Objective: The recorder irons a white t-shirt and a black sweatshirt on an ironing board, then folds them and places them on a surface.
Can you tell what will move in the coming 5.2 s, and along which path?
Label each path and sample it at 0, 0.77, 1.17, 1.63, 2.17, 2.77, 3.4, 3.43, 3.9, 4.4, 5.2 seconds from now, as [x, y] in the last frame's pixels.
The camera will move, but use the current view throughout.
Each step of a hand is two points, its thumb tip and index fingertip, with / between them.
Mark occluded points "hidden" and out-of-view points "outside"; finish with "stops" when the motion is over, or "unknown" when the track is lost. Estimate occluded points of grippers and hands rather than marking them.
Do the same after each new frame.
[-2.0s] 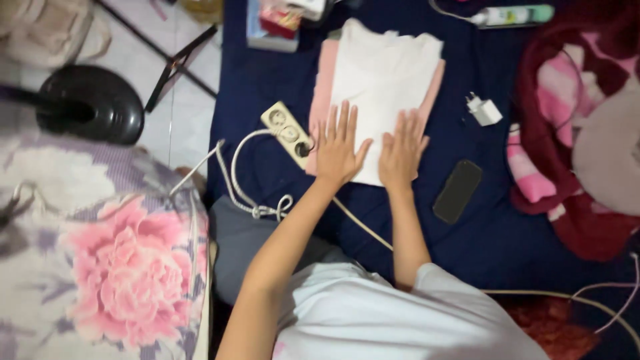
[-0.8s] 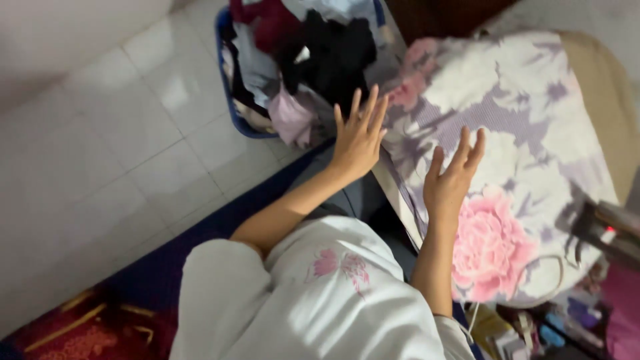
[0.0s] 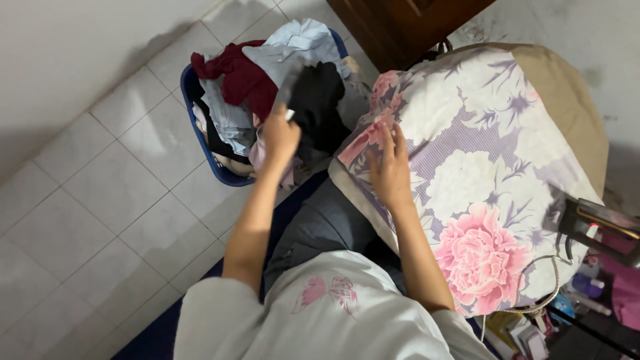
black sweatshirt: [315, 105] [489, 188] [532, 266] [532, 286] [537, 315] [556, 351] outside outside [567, 231] [603, 171] [461, 224]
left hand: [291, 124]/[289, 108] [452, 234]/[452, 170] [474, 295]/[518, 269] [511, 197]/[528, 162] [534, 253]/[588, 251] [511, 287]/[564, 274] outside outside outside outside [458, 197]/[477, 178]
right hand: [368, 155]/[383, 124] [441, 164]/[438, 146] [520, 229]/[524, 210] [576, 307]/[578, 284] [561, 288]/[586, 286] [564, 291]/[581, 282] [573, 244]/[602, 239] [573, 244]/[617, 239] [541, 279]/[545, 272] outside [515, 285]/[523, 272]

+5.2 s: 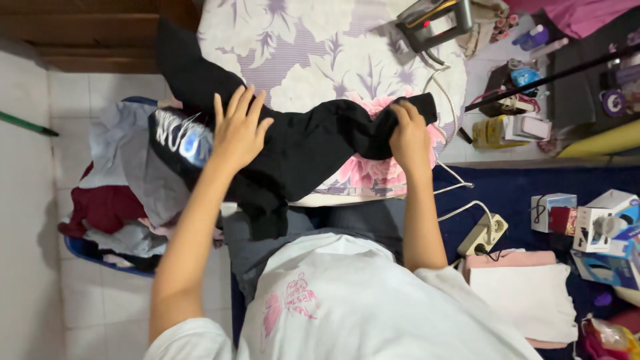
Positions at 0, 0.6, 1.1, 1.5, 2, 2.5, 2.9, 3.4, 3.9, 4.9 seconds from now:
black sweatshirt: [275, 150] [266, 135] [240, 127] [249, 137] [245, 142] [245, 146] [245, 144] [246, 145] [249, 144] [237, 147]
left hand: [273, 127]/[267, 100] [267, 117]/[247, 99] [246, 162]/[264, 135] [232, 195]/[265, 183] [330, 151]/[333, 121] [327, 159]/[333, 127] [326, 163]/[331, 133] [344, 148]/[351, 127] [363, 152]/[368, 121] [372, 146]/[381, 122]
right hand: [400, 125]/[392, 110] [388, 105]/[396, 93] [348, 141]/[334, 118] [356, 161]/[342, 142] [411, 109]/[427, 104] [415, 93]/[422, 103] [422, 104]/[430, 113] [420, 101]/[420, 109] [412, 111]/[427, 121] [385, 123]/[400, 100]

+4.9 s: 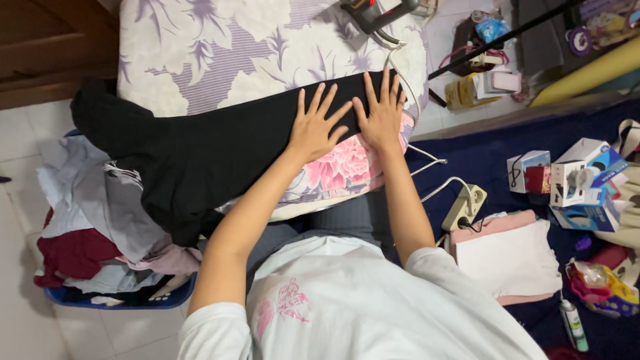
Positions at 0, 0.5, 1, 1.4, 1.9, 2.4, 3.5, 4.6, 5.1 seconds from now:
clothes iron: [380, 10] [380, 10] [380, 10] [380, 10] outside [402, 59] [350, 102] [341, 110] [236, 134]
left hand: [344, 128]/[350, 100] [306, 129]/[299, 101] [226, 123]/[198, 101] [337, 113]/[328, 81] [337, 117]/[329, 85] [335, 119]/[326, 89] [309, 114]/[294, 86] [254, 121]/[230, 98] [223, 136]/[196, 117]
right hand: [355, 100]/[367, 73] [317, 96]/[332, 66] [331, 93]/[345, 63] [338, 92]/[348, 65] outside [391, 51]/[416, 46] [349, 88]/[369, 85] [347, 86]/[369, 83] [252, 112]/[271, 95]

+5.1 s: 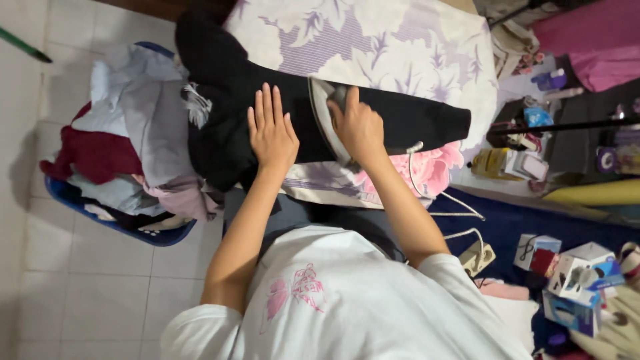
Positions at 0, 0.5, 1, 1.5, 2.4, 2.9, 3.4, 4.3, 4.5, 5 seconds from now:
black sweatshirt: [245, 115] [245, 115] [249, 114] [261, 114] [256, 110] [256, 111] [254, 110] [260, 121] [260, 118] [255, 109]
clothes iron: [335, 120] [298, 122] [290, 129] [273, 150] [276, 132] [258, 148] [253, 137] [298, 108] [346, 111] [497, 42]
left hand: [288, 115]/[273, 88] [273, 166]/[257, 135] [226, 163]/[225, 146] [225, 163]/[221, 158] [227, 164]/[222, 158] [223, 161]/[220, 160] [221, 161]/[218, 158] [219, 162]/[216, 157] [216, 167]/[222, 149] [228, 141]/[230, 123]
right hand: [329, 105]/[352, 98] [296, 111]/[317, 101] [291, 125]/[311, 105] [282, 156]/[293, 132] [283, 133]/[303, 113] [274, 163]/[282, 135] [268, 144]/[282, 120] [305, 95]/[332, 87] [353, 104]/[378, 99] [486, 62]/[503, 62]

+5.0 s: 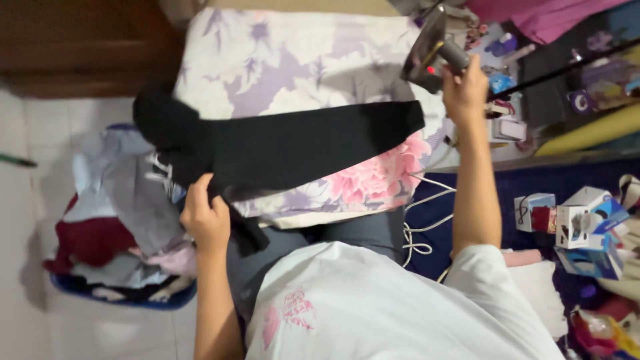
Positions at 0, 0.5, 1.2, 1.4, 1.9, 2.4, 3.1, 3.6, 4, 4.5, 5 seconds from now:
black sweatshirt: [235, 155] [260, 149] [261, 151] [270, 149] [230, 154] [218, 162] [257, 111] [244, 117] [244, 117] [256, 122] [257, 122]
clothes iron: [436, 52] [444, 57] [454, 70] stops
left hand: [211, 191]/[209, 174] [255, 180]/[257, 163] [260, 181]/[261, 164] [266, 179]/[264, 160] [183, 172]/[178, 156] [138, 104]/[133, 86] [241, 43]/[232, 32] [297, 128]/[293, 100] [302, 128]/[301, 103] [254, 164]/[256, 153] [256, 163]/[260, 154]
right hand: [439, 69]/[454, 66] [436, 77]/[443, 72] [418, 111]/[433, 93] [384, 167]/[379, 152] [397, 149]/[401, 127] [420, 151]/[417, 151] [416, 168]/[425, 164] [381, 197]/[374, 165] [400, 213]/[379, 182] [305, 180]/[303, 169] [299, 174]/[298, 168]

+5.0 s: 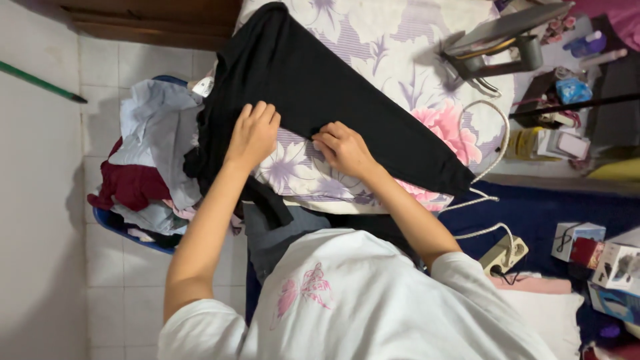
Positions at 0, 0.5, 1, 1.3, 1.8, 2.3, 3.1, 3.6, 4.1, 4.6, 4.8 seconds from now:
clothes iron: [497, 45] [497, 45] [500, 47] [522, 58] [497, 161] [455, 141] [381, 84] [334, 57] [308, 48] [293, 77] [289, 84]
left hand: [273, 131]/[277, 122] [379, 134]/[383, 102] [374, 138]/[377, 105] [357, 128]/[353, 100] [348, 123]/[342, 95] [346, 123]/[339, 95] [310, 115]/[296, 91] [291, 124]/[288, 96] [279, 121]/[277, 103] stops
right hand: [315, 146]/[315, 139] [405, 152]/[415, 124] [480, 55]/[493, 44] [466, 68]/[492, 56] [446, 156]/[471, 148] [418, 132]/[443, 127] [369, 89]/[393, 78] [341, 65]/[367, 51] [323, 55]/[347, 38] [321, 92]/[344, 72] [318, 111]/[339, 89]

